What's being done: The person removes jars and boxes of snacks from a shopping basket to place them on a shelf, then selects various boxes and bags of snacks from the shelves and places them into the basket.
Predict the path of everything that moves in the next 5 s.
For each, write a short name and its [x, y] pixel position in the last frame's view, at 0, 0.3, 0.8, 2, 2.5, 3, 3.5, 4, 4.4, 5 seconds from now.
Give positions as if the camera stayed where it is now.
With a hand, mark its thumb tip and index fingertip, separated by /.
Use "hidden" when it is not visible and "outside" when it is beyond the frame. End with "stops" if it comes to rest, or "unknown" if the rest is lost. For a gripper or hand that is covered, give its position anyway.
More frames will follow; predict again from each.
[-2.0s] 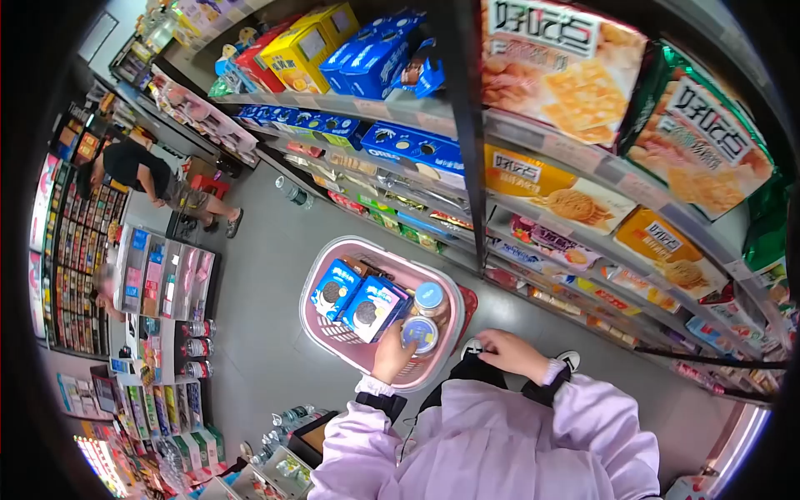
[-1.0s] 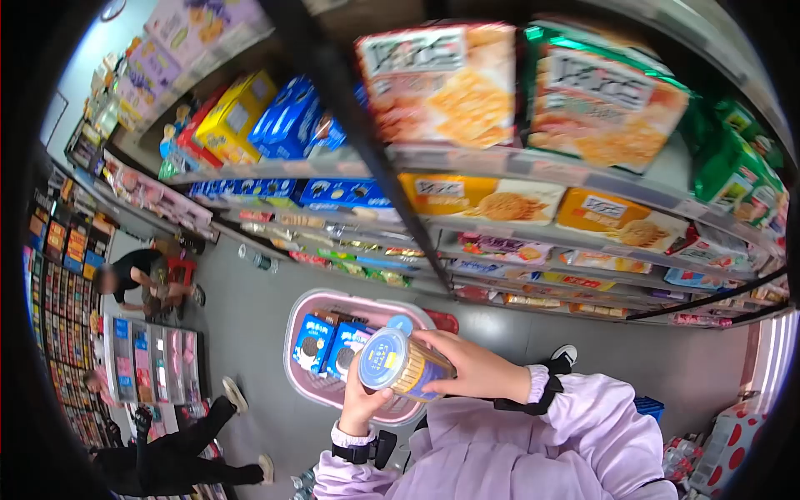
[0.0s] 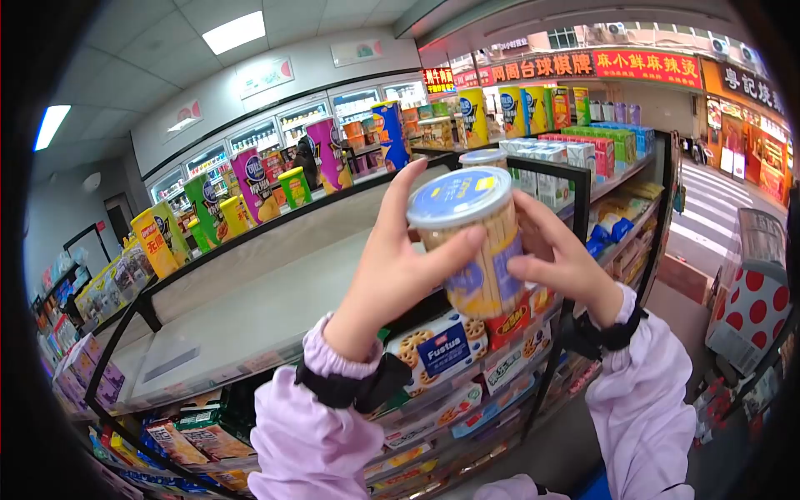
biscuit stick tub with purple-blue lid: [472, 241] [478, 194] [500, 188] [504, 195] stops
clear jar of pastel cookies with blue lid: outside outside outside outside outside outside outside outside [321, 316] [425, 206]
left hand: [477, 236]/[422, 167] [492, 173]/[438, 155] [509, 192]/[466, 156] [407, 470]/[416, 450] outside outside outside outside/[263, 471] [339, 383]/[284, 252] [433, 213]/[384, 176]
right hand: [510, 268]/[502, 188] [500, 213]/[509, 169] [507, 208]/[509, 169] [461, 442]/[452, 415] outside outside outside outside/[256, 476] [364, 348]/[370, 227] [419, 184]/[411, 139]

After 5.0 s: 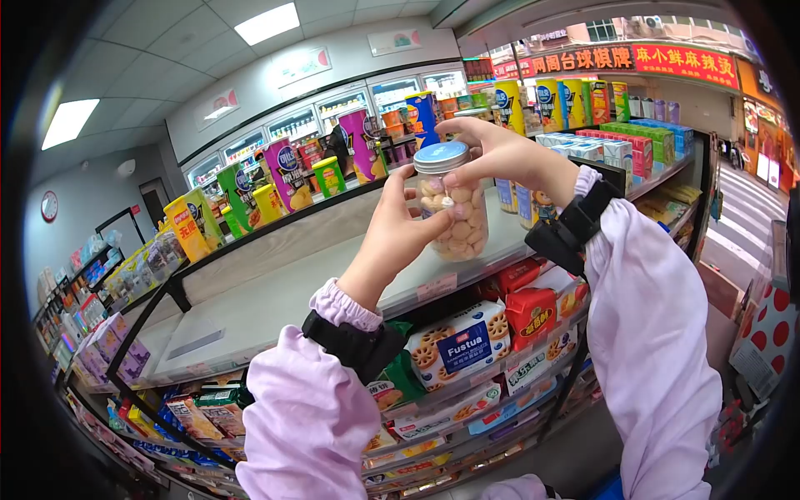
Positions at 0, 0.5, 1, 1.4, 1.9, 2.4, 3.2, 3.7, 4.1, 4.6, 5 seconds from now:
clear jar of pastel cookies with blue lid: [451, 203] [456, 212] [464, 204] [483, 192] [480, 189] hidden hidden hidden hidden hidden hidden
left hand: [458, 211]/[411, 170] [469, 210]/[422, 183] [471, 195]/[449, 162] [490, 173]/[462, 157] [478, 179]/[451, 159] [403, 470]/[405, 454] outside outside outside outside outside
right hand: [443, 180]/[439, 133] [457, 181]/[438, 157] [467, 178]/[460, 154] [481, 158]/[480, 157] [489, 150]/[480, 134] [474, 426]/[460, 417] outside outside outside outside outside

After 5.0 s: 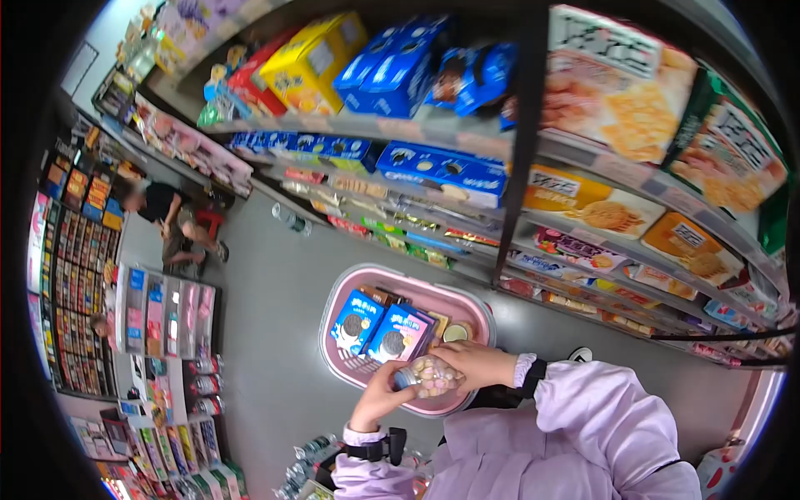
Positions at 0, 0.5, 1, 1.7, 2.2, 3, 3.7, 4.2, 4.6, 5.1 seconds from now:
clear jar of pastel cookies with blue lid: [425, 377] [723, 322] hidden hidden hidden hidden hidden hidden hidden hidden
jar of small round biscuits with yellow lid: [456, 334] [456, 334] [456, 334] [456, 334] [456, 334] [456, 334] [456, 334] [464, 340] [473, 348] [490, 361]
left hand: [415, 391]/[410, 365] [710, 422]/[733, 277] unknown
right hand: [459, 388]/[433, 352] [711, 384]/[723, 289] unknown

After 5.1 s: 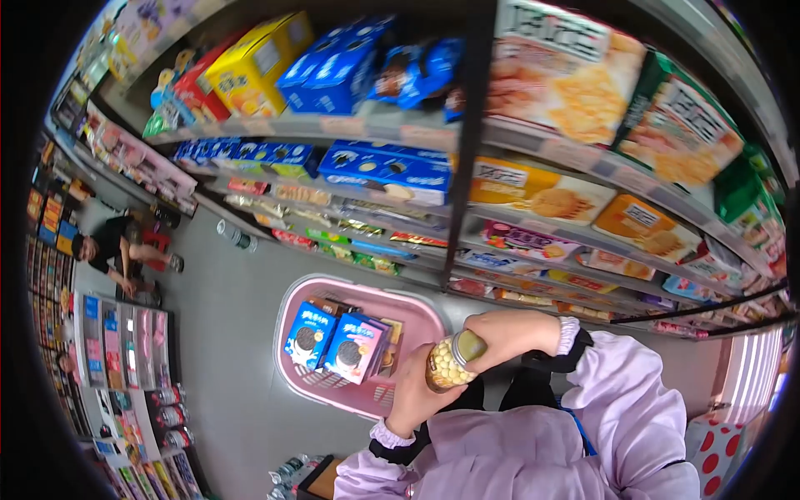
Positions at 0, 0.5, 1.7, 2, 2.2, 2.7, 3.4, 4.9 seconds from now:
jar of small round biscuits with yellow lid: [452, 360] [697, 337] hidden hidden hidden hidden hidden hidden
left hand: [461, 387]/[435, 345] [686, 379]/[673, 305] unknown
right hand: [472, 376]/[477, 341] [704, 380]/[718, 295] unknown

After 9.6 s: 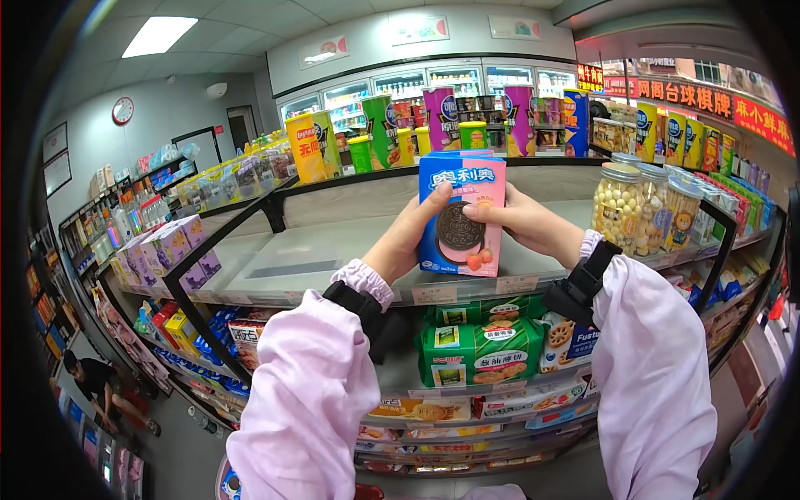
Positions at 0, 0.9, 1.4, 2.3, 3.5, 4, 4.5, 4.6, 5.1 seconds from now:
bunch of pink and blue Oreo boxes: [461, 214] [535, 213] [547, 214] [539, 213] stops
blue and white Oreo box: [235, 482] [235, 482] [235, 482] [235, 482] [230, 476] [242, 471] [274, 455] [294, 449] [427, 218]
left hand: [444, 181]/[467, 192] [543, 198]/[531, 185] [545, 187]/[537, 182] [405, 445]/[404, 422] [235, 493]/[237, 493] unknown
right hand: [471, 210]/[463, 183] [552, 210]/[541, 184] [565, 193]/[549, 190] [479, 460]/[477, 416] [246, 480]/[253, 469] unknown

